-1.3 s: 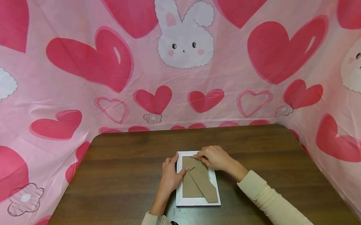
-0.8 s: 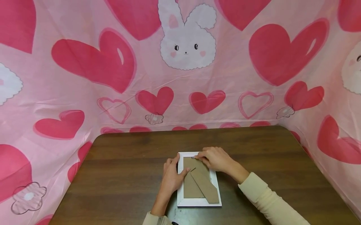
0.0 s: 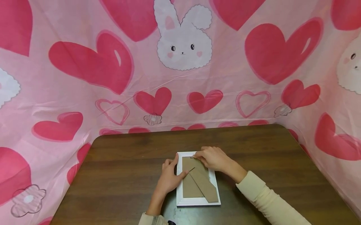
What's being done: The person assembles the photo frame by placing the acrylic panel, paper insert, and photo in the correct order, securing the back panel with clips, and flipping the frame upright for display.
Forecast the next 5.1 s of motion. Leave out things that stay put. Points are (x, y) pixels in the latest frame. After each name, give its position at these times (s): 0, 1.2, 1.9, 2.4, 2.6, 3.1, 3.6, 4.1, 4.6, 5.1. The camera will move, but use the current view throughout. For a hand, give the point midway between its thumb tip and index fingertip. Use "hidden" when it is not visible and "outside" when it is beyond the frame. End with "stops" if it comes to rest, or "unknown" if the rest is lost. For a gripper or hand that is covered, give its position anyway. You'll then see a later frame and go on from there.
yellow-handled screwdriver: (194, 157) (194, 165) (188, 168) stops
right hand: (196, 161) (196, 169) (189, 170) stops

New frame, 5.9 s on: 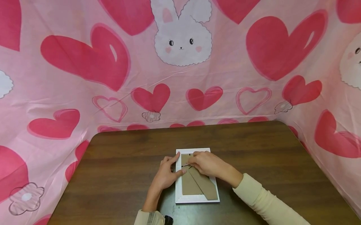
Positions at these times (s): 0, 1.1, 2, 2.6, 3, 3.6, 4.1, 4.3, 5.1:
yellow-handled screwdriver: (187, 165) (199, 160) (195, 160) (206, 163) (213, 174) stops
right hand: (190, 167) (191, 167) (195, 163) (209, 167) (218, 178) (216, 182) (219, 180) stops

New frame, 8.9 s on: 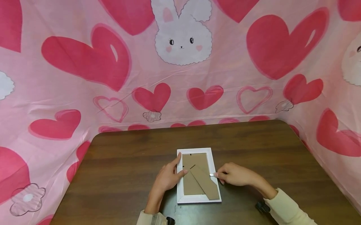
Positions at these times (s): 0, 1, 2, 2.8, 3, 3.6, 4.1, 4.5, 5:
yellow-handled screwdriver: (214, 175) (212, 175) (211, 175) (207, 192) stops
right hand: (220, 181) (217, 181) (217, 182) (212, 193) stops

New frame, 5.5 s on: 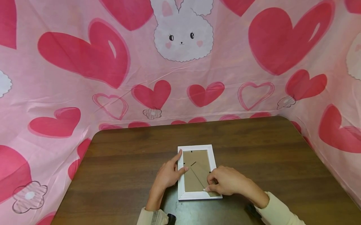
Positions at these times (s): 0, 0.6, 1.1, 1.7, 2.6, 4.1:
yellow-handled screwdriver: (205, 189) (207, 190) (209, 192) (203, 186) (245, 163) (253, 167)
right hand: (212, 193) (211, 193) (211, 193) (210, 191) (237, 161) (241, 157)

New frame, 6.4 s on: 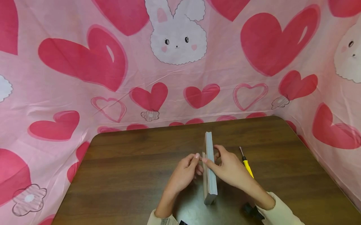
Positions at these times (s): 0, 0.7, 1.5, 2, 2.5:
rectangular photo frame: (209, 167) (205, 165) (205, 168) (202, 167) (201, 168)
left hand: (202, 160) (191, 162) (189, 166) (183, 163) (182, 164)
right hand: (210, 154) (217, 153) (216, 164) (214, 164) (213, 164)

